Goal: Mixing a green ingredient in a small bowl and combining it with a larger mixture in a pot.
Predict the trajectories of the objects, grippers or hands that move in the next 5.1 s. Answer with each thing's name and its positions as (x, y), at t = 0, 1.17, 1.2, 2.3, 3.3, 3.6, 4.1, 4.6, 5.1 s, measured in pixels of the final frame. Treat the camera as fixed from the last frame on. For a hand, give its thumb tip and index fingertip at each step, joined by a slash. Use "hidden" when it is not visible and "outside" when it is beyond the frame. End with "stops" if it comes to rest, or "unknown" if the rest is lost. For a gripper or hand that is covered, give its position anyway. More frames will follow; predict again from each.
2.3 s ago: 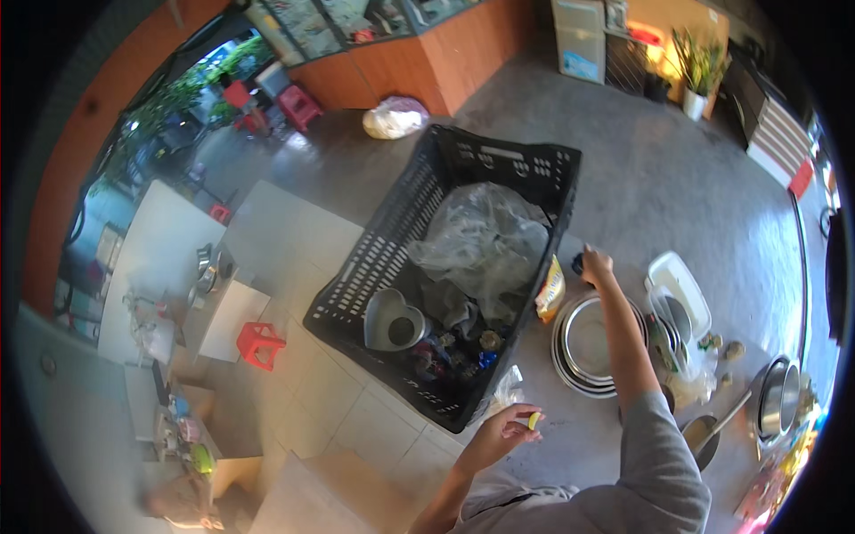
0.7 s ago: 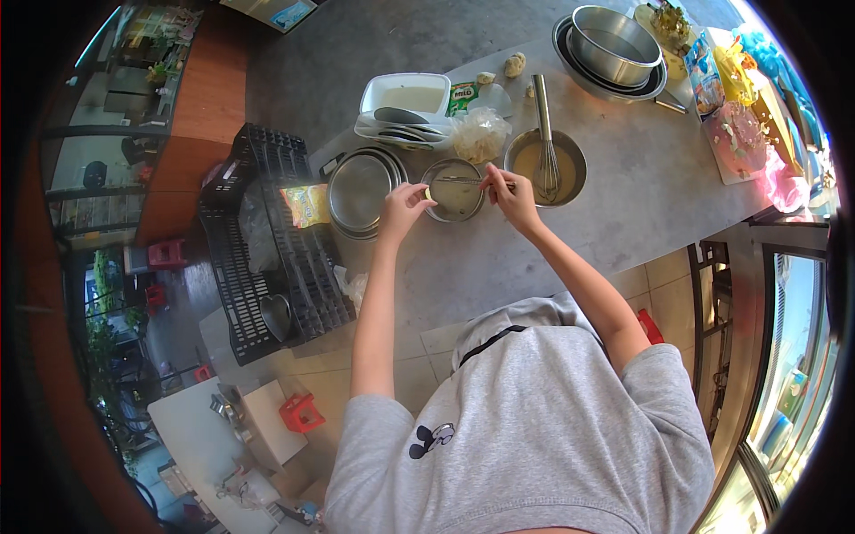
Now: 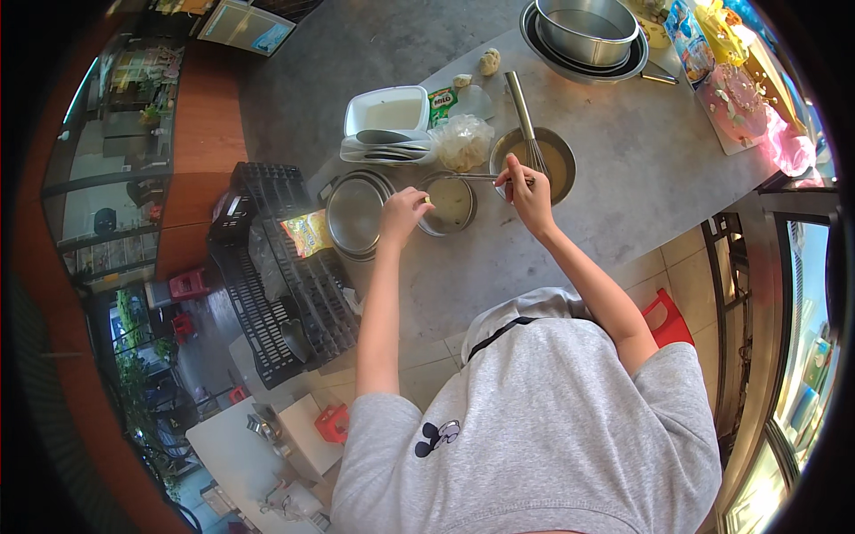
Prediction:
small lime wedge: (427, 200) (425, 195) (426, 197) (430, 187) (433, 188) (434, 186) (440, 196) (457, 198) (450, 203)
pair of metal chopsticks: (486, 178) (481, 194) (482, 195) (486, 193) (481, 200) (482, 201) (473, 205) (466, 207) (466, 207)
left hand: (432, 206)/(426, 197) (429, 203)/(424, 195) (430, 203)/(424, 195) (432, 190)/(431, 186) (437, 193)/(435, 187) (433, 192)/(433, 189) (445, 200)/(444, 193) (459, 204)/(456, 196) (453, 205)/(449, 202)
right hand: (510, 157)/(499, 187) (483, 184)/(491, 205) (483, 184)/(491, 204) (495, 179)/(500, 203) (490, 186)/(496, 207) (486, 188)/(494, 209) (478, 199)/(487, 214) stops

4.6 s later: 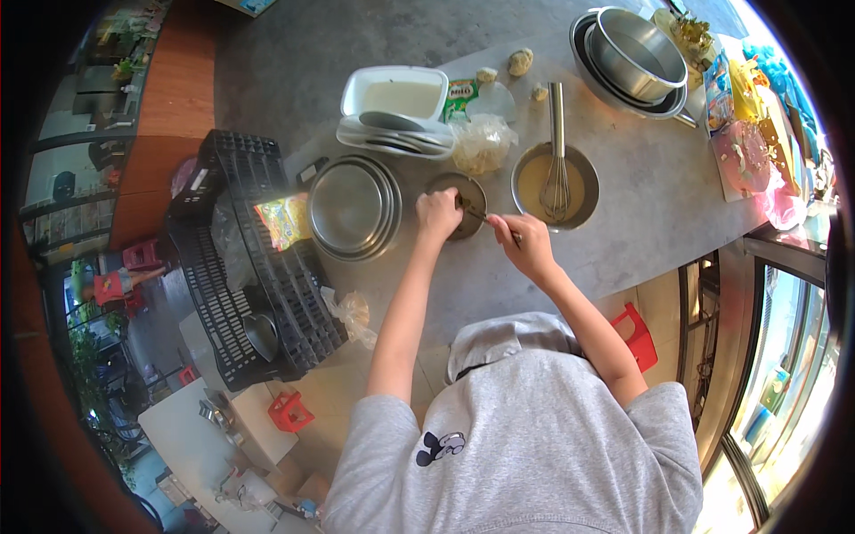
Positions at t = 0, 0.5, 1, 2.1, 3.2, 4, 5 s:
small lime wedge: (458, 199) (453, 205) (437, 213) (442, 217) (449, 213) (447, 213) (434, 212)
pair of metal chopsticks: (489, 220) (487, 220) (467, 211) (473, 224) stops
left hand: (460, 206)/(457, 197) (457, 208)/(451, 203) (433, 216)/(431, 216) (435, 217)/(437, 218) (443, 208)/(442, 212) (416, 215)/(414, 208) (426, 234)/(425, 224)
right hand: (490, 220)/(504, 235) (495, 215)/(498, 231) (489, 220)/(487, 227) (513, 261)/(515, 241) (450, 218)/(451, 209) (446, 216)/(450, 211) (431, 210)/(439, 209)

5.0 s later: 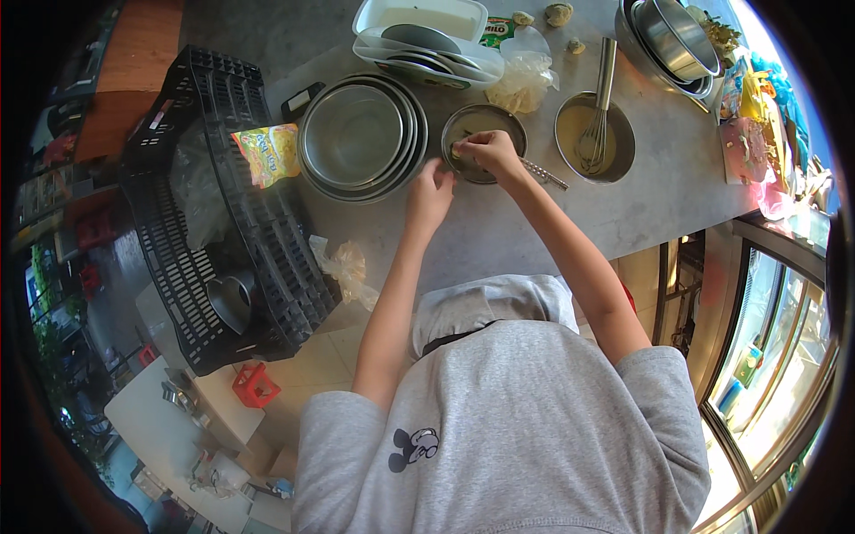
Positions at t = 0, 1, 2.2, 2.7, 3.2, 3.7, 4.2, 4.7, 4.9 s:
small lime wedge: (457, 151) (464, 141) (469, 134) (479, 145) (485, 144) (492, 154) (472, 144) (461, 146) (463, 151)
pair of metal chopsticks: (524, 163) (524, 163) (521, 155) (527, 154) (527, 154) (527, 154) (520, 150) (534, 172) (527, 187)
left hand: (449, 174)/(446, 164) (465, 146)/(466, 141) (469, 138)/(461, 131) (477, 151)/(468, 141) (485, 156)/(479, 144) (484, 166)/(483, 152) (465, 155)/(461, 145) (459, 154)/(452, 151) (462, 157)/(455, 151)
right hand: (456, 147)/(461, 149) (537, 122)/(530, 122) (537, 161)/(532, 152) (519, 168)/(522, 160) (495, 148)/(491, 151) (505, 159)/(495, 161) (535, 157)/(535, 147) (552, 171)/(531, 188) (542, 202)/(527, 213)

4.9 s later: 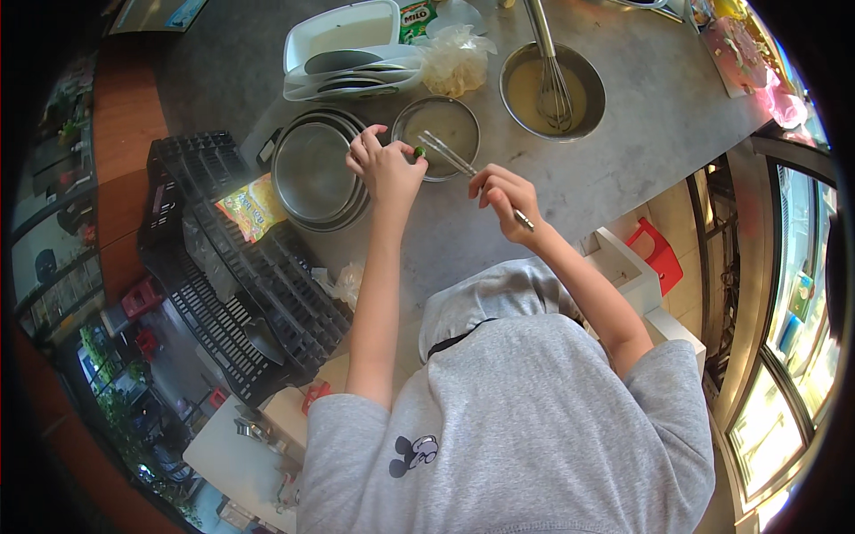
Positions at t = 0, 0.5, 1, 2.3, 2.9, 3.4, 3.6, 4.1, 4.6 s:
small lime wedge: (419, 152) (424, 145) (425, 142) (407, 142) (424, 142) (424, 143) (422, 135) (364, 165) (539, 9)
pair of metal chopsticks: (474, 175) (481, 180) (481, 176) (497, 137) (483, 155) (472, 171) (479, 178) (491, 136) (474, 144)
left hand: (420, 159)/(411, 155) (424, 154)/(415, 153) (425, 151)/(416, 149) (411, 153)/(402, 148) (422, 151)/(416, 150) (422, 151)/(414, 148) (417, 146)/(409, 140) (354, 177)/(355, 157) (533, 19)/(530, 6)
right hand: (491, 188)/(489, 200) (491, 198)/(493, 209) (493, 199)/(491, 205) (496, 121)/(486, 146) (486, 166)/(483, 174) (470, 184)/(472, 189) (477, 170)/(472, 184) (501, 138)/(498, 129) (498, 165)/(496, 133)

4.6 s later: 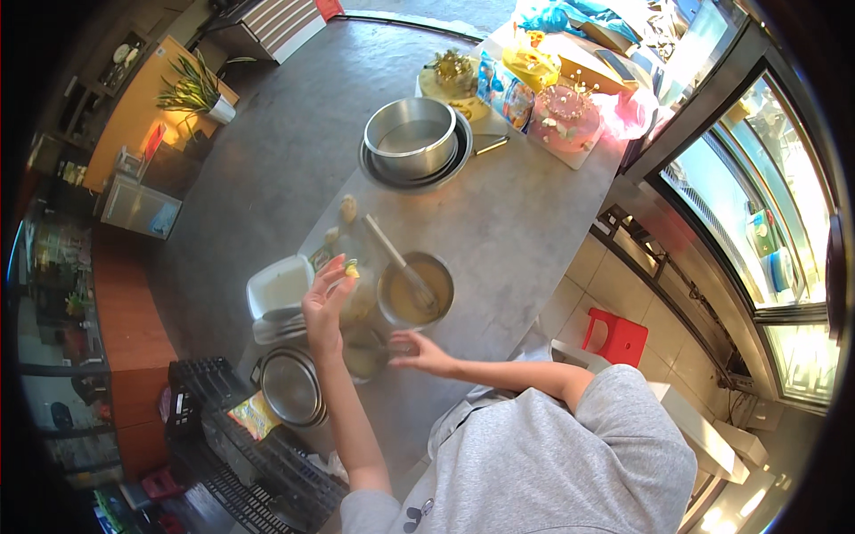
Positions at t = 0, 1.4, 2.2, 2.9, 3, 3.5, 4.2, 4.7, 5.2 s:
small lime wedge: (351, 270) (498, 80) hidden hidden hidden hidden hidden hidden hidden
blue printed packet: (504, 91) (510, 87) (499, 90) (461, 136) stops
dark gray rag: hidden hidden hidden hidden hidden (257, 499) (283, 476) (284, 504) (264, 492)
left hand: (349, 281)/(347, 269) (497, 85)/(492, 83) (482, 168)/(476, 169) (326, 411)/(322, 406) (323, 406)/(316, 400) (276, 471)/(266, 470) (308, 476)/(309, 474) (277, 495)/(277, 494) (290, 502)/(278, 499)
right hand: (395, 361)/(392, 337) (518, 85)/(511, 78) (521, 95)/(508, 73) (451, 318)/(436, 315) (451, 319)/(436, 313) (421, 307)/(412, 296) (273, 477)/(262, 472) (280, 500)/(278, 486) (336, 457)/(340, 455)

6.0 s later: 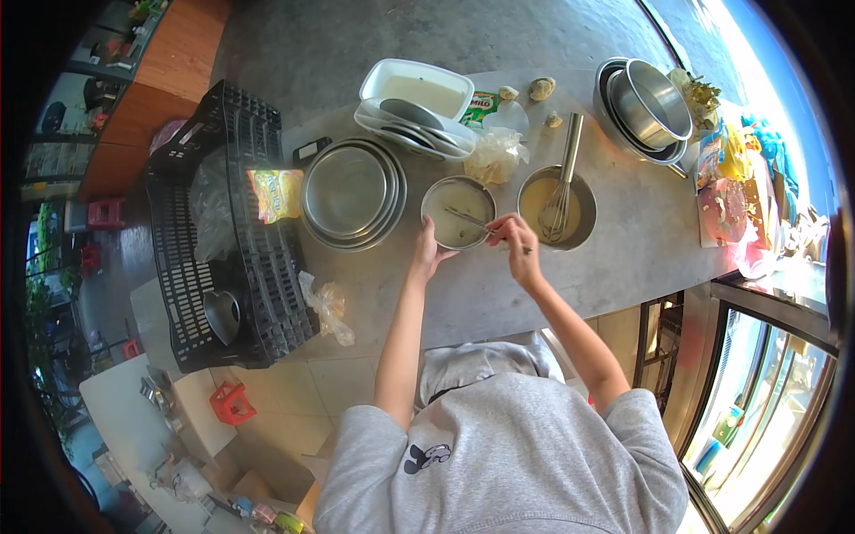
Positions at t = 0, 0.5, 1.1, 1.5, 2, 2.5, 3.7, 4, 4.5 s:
pair of metal chopsticks: (486, 227) (485, 235) (463, 224) (467, 239) (474, 239) (455, 258) (465, 231) (438, 253) (456, 256)
small steel bowl of pale mixture: (458, 212) (402, 215) (382, 221) (381, 228) (379, 221) (356, 208) (410, 245) (404, 250) (395, 243)
left hand: (423, 214)/(438, 214) (365, 218)/(362, 190) (357, 215)/(348, 189) (354, 223)/(345, 195) (347, 222)/(336, 188) (315, 223)/(304, 187) (355, 236)/(396, 222) (360, 247)/(402, 227) (356, 243)/(375, 216)
right hand: (510, 222)/(493, 235) (497, 216)/(482, 231) (484, 208)/(471, 242) (490, 205)/(473, 242) (484, 210)/(459, 240) (470, 213)/(447, 254) (449, 202)/(456, 242) (449, 206)/(454, 245) (483, 202)/(467, 222)

